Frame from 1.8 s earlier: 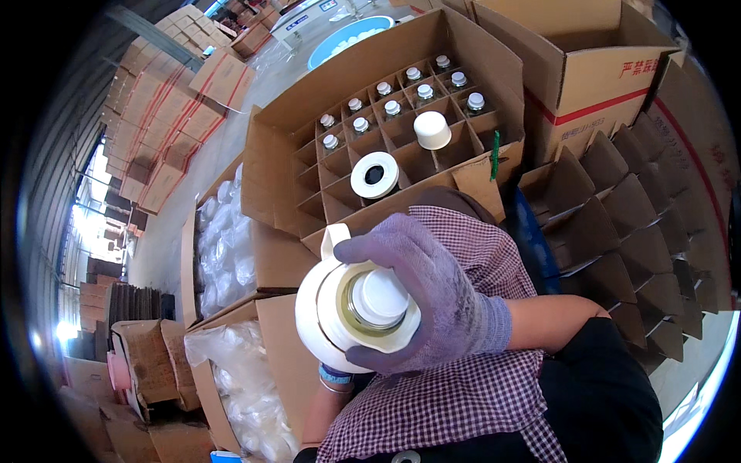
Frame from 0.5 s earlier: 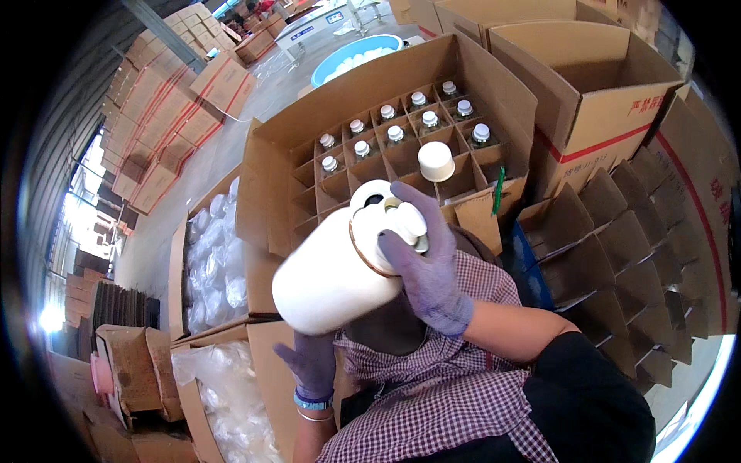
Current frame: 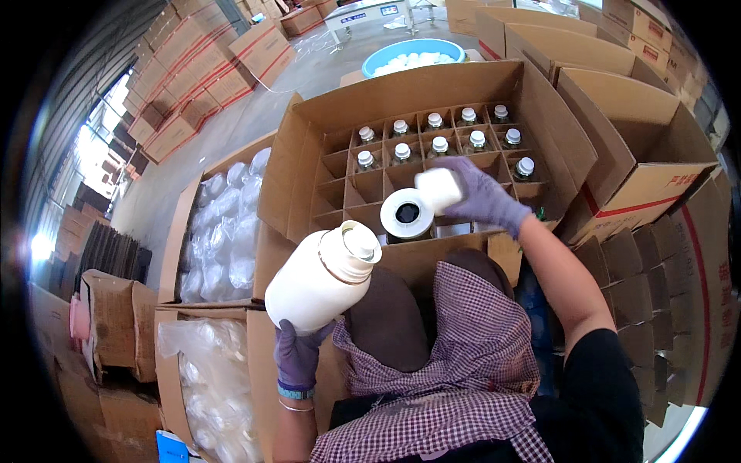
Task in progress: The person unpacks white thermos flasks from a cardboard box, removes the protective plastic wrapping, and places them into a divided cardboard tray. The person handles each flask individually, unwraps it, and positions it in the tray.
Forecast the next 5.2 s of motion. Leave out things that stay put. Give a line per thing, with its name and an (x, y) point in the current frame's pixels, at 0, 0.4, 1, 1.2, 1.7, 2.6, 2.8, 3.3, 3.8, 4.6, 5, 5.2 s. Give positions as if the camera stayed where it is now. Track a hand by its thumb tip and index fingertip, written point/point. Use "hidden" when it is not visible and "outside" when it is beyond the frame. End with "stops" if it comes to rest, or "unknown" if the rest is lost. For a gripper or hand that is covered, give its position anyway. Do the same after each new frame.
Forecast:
white thermos flask with handle: (318, 281) (350, 297) (375, 308) (420, 317) (418, 322) (418, 322) (418, 322) (418, 322) (414, 313) (408, 310) (408, 342) (417, 340)
white cup cap: (439, 189) (442, 283) (434, 348) (431, 367) (432, 366) (432, 366) (432, 366) (432, 366) (432, 365) (427, 371) (410, 395) (419, 357)
white round flask base with black centre: (406, 213) (406, 213) (406, 213) (403, 212) (364, 220) (370, 233) (344, 257) (366, 234) (402, 266) (397, 264) hidden hidden
left hand: (282, 321)/(291, 296) (333, 357)/(308, 326) (362, 340)/(354, 309) (421, 319)/(416, 296) (304, 238)/(359, 213) (401, 286)/(402, 246) (388, 283)/(345, 217) (406, 272)/(379, 231) (376, 279)/(394, 265) (344, 261)/(359, 266) (451, 323)/(454, 290) (420, 337)/(412, 305)
right hand: (446, 210)/(432, 168) (432, 258)/(415, 267) (424, 230)/(430, 207) (416, 234)/(405, 208) (396, 204)/(396, 161) (369, 258)/(356, 210) (369, 254)/(361, 221) (363, 237)/(357, 214) (421, 268)/(406, 263) (445, 316)/(417, 295) (420, 422)/(367, 408) (420, 365)/(386, 316)

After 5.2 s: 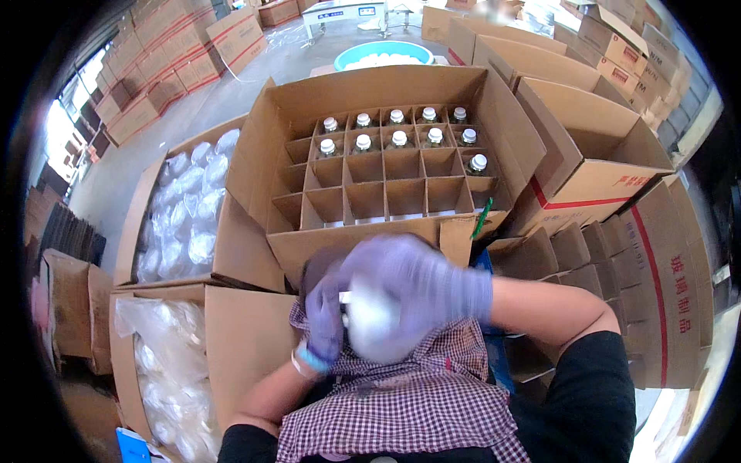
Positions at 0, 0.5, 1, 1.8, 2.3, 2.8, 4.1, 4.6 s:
white thermos flask with handle: (373, 315) (406, 298) (398, 321) (375, 288) (374, 288) (364, 290) (374, 292) (367, 266)
white cup cap: (376, 330) hidden hidden (381, 350) (377, 349) (370, 352) (386, 353) (372, 338)
white round flask base with black centre: hidden hidden hidden (368, 241) (371, 241) (353, 242) hidden hidden
clear plastic bag: (160, 324) (160, 324) (160, 324) (175, 377) (181, 363) (141, 291) (345, 214) (379, 222)
left hand: (377, 310)/(367, 279) (411, 326)/(376, 284) (388, 322)/(370, 291) (218, 370)/(214, 368) (167, 315)/(162, 332) (70, 264)/(97, 242) (342, 277)/(327, 272) (339, 263)/(335, 261)
right hand: (379, 331)/(346, 282) (386, 276)/(372, 257) (404, 315)/(376, 270) (396, 259)/(383, 230) (398, 267)/(388, 234) (369, 267)/(354, 228) (404, 261)/(407, 250) (388, 342)/(396, 301)

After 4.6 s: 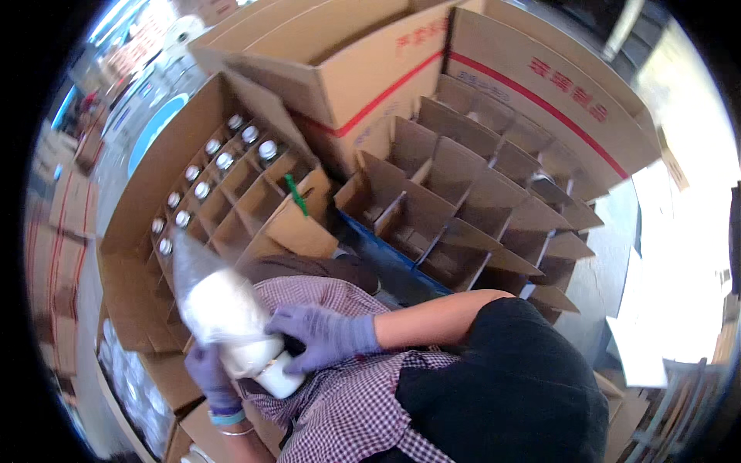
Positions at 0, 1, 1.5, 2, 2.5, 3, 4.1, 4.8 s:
white thermos flask with handle: (235, 322) (456, 172) (493, 158) (600, 202) hidden hidden hidden hidden
white cup cap: (279, 376) (509, 233) (541, 221) (618, 219) hidden hidden hidden hidden
clear plastic bag: (212, 284) (520, 146) (537, 154) (598, 196) hidden hidden hidden hidden
white thermos flask with handle: (208, 453) (208, 453) (208, 453) (208, 453) (208, 453) (208, 453) (219, 459) outside
white cup cap: (195, 462) (195, 462) (195, 462) (195, 462) (195, 462) (195, 462) outside outside
left hand: (215, 337)/(217, 335) (482, 199)/(473, 139) (462, 307)/(490, 294) (211, 298)/(212, 286) (186, 418)/(182, 410) outside (207, 456)/outside unknown
right hand: (292, 371)/(273, 332) (475, 261)/(517, 218) (536, 237)/(546, 209) (608, 222)/(628, 211) (558, 170)/(568, 169) (415, 156)/(413, 145) (295, 297)/(274, 284) (253, 381)/(209, 327)

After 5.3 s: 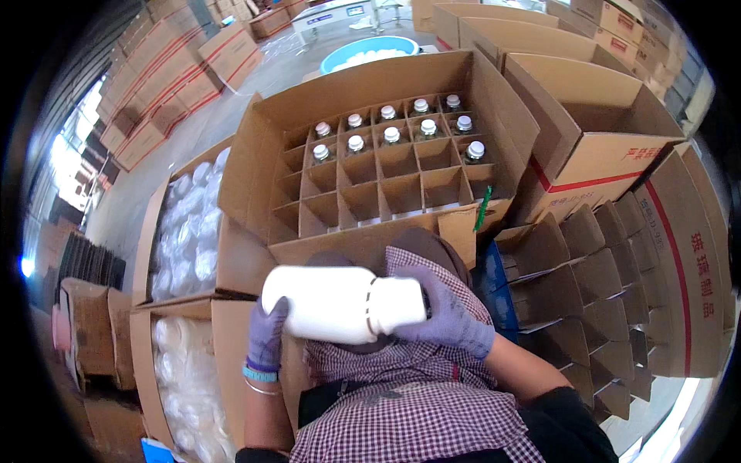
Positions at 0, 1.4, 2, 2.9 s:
white thermos flask with handle: (321, 303) (343, 263) (492, 286) (423, 272)
white cup cap: (399, 304) (415, 172) stops
white round flask base with black centre: (267, 295) (286, 263) (319, 214) (319, 214)
silver glass flask liner: (321, 154) (321, 154) (325, 152) (316, 332)
left hand: (285, 299)/(280, 290) (281, 249)/(290, 240) (332, 164)/(317, 156) (346, 316)/(306, 237)
right hand: (399, 333)/(397, 273) (416, 289)/(391, 265) (548, 219)/(527, 206) (483, 201)/(461, 188)

